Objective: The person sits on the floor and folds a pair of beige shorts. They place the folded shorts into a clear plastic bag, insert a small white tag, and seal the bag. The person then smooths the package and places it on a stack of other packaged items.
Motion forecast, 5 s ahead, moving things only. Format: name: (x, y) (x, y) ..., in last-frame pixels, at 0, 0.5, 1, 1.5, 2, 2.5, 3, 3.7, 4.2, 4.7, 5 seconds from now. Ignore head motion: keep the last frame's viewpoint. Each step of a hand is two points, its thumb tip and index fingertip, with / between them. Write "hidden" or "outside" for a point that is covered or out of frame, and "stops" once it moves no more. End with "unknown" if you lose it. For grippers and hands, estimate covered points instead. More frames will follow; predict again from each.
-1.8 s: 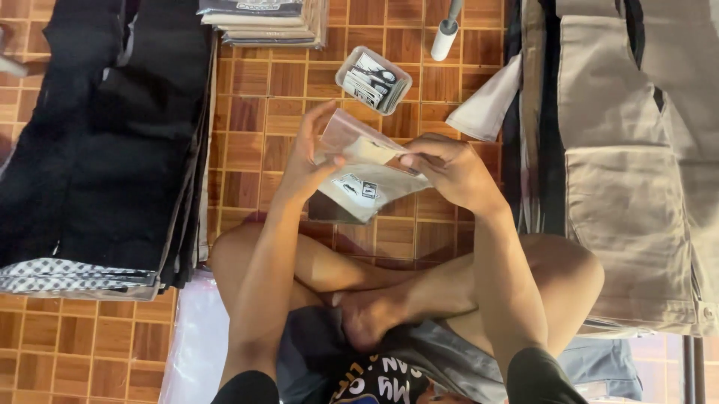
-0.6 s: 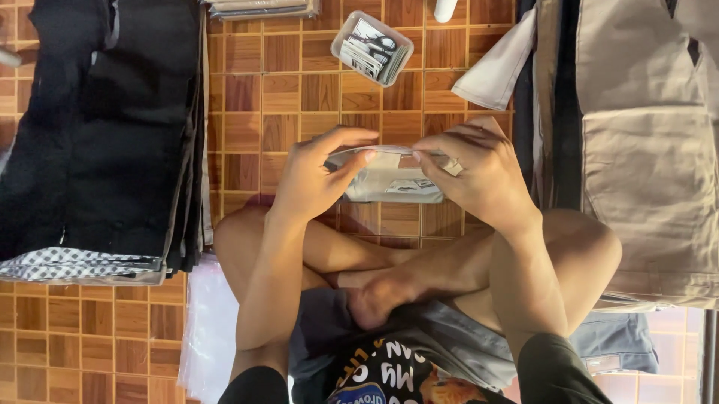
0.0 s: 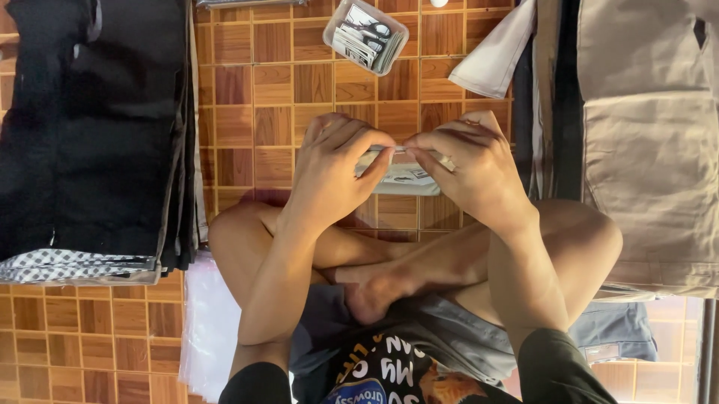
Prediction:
left hand: (387, 145)/(388, 147) (378, 148)/(382, 151) (371, 151)/(372, 153) (397, 156)/(401, 156) (399, 157)/(401, 160) (386, 158)/(388, 159) (392, 159)/(395, 161) (388, 160)/(389, 162) (394, 166)/(394, 166) stops
right hand: (413, 146)/(413, 149) (405, 149)/(407, 150) (423, 150)/(416, 134) (411, 158)/(414, 156) (413, 160)/(414, 160) (412, 163)/(417, 166) (417, 163)/(418, 158) (427, 154)/(426, 162) (426, 166)/(432, 167) (431, 163)/(437, 170) (433, 161)/(438, 166)

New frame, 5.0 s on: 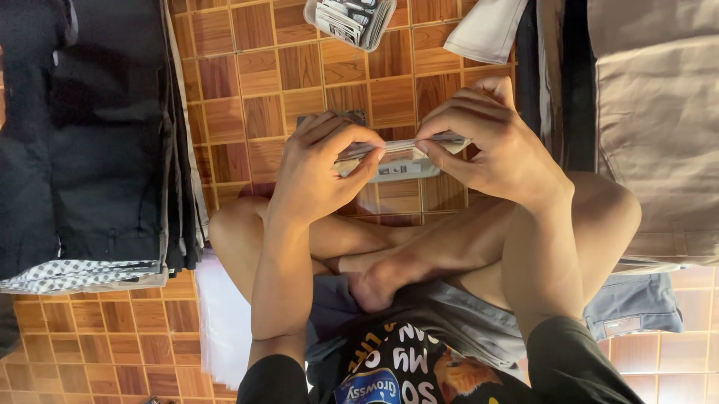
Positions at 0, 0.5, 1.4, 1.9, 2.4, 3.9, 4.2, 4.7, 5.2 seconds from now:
clear plastic bag with folded beige shorts: (399, 159) (401, 160) (397, 162) (393, 163) (391, 163) (402, 164) (371, 132) (384, 112) (385, 95)
left hand: (378, 145)/(377, 149) (390, 143)/(389, 149) (370, 146)/(370, 152) (380, 145)/(372, 146) (361, 145)/(362, 149) (379, 136)/(380, 152) (245, 122)/(249, 94) (334, 134)/(325, 137) (376, 95)/(372, 58)
right hand: (420, 141)/(426, 145) (419, 135)/(429, 144) (418, 148)/(424, 150) (415, 134)/(416, 151) (416, 143)/(420, 146) (409, 147)/(413, 147) (421, 128)/(422, 119) (465, 92)/(467, 91) (393, 95)/(403, 60)

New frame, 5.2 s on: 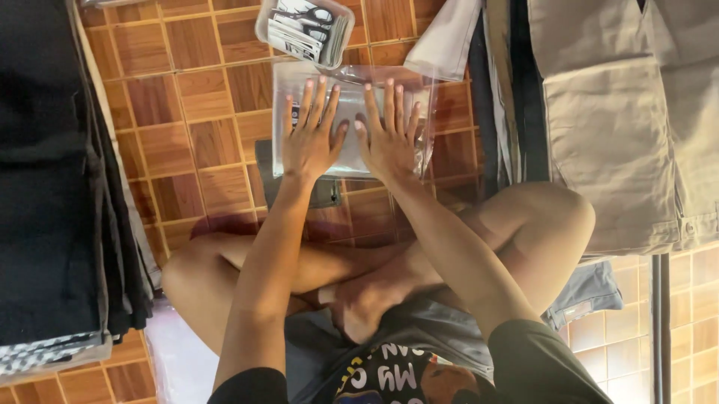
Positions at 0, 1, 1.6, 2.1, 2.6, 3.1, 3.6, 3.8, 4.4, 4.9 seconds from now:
clear plastic bag with folded beige shorts: (353, 121) (349, 137) (344, 143) (343, 144) (341, 145) (345, 141) (345, 141) (337, 149) (280, 156) (273, 153)
left hand: (343, 122)/(337, 85) (342, 109)/(332, 94) (313, 125)/(286, 97) (316, 127)/(288, 95) (349, 144)/(335, 110) (348, 146)/(337, 110) (349, 146)/(334, 107) (336, 148)/(322, 114) (345, 150)/(353, 125) (340, 140)/(341, 119)
right hand: (360, 121)/(369, 87) (353, 135)/(360, 102) (373, 116)/(378, 85) (363, 120)/(375, 88) (350, 143)/(346, 114) (353, 144)/(346, 114) (414, 135)/(437, 131) (397, 136)/(403, 132) (363, 141)/(356, 139) (352, 140)/(352, 130)

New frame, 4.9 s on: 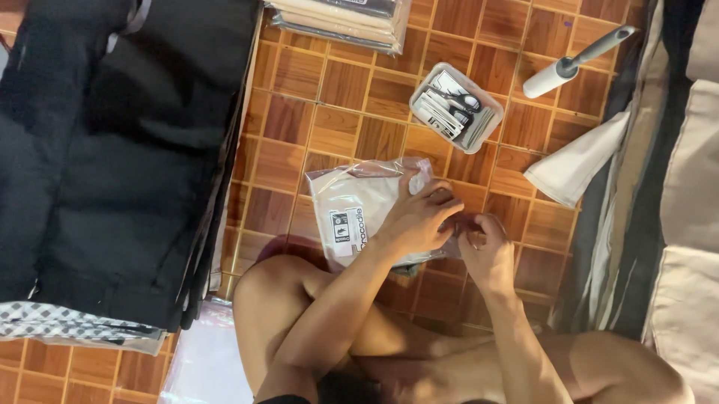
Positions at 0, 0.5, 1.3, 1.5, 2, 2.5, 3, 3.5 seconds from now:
clear plastic bag with folded beige shorts: (380, 213) (383, 212) (408, 214) (411, 215) (423, 206) (432, 209) (436, 204) (438, 211)
left hand: (449, 226)/(461, 210) (454, 219)/(460, 209) (336, 194)/(322, 186) (345, 205)/(328, 198) (357, 186)/(340, 181) (366, 164)/(364, 182) (370, 161)/(360, 169) (400, 188)/(390, 201)
right hand: (461, 231)/(465, 222) (464, 226)/(462, 223) (488, 216)/(491, 213) (486, 220)/(489, 216) (495, 214)/(497, 212) (507, 214)/(507, 209) (517, 214)/(517, 210) (510, 220)/(513, 216)

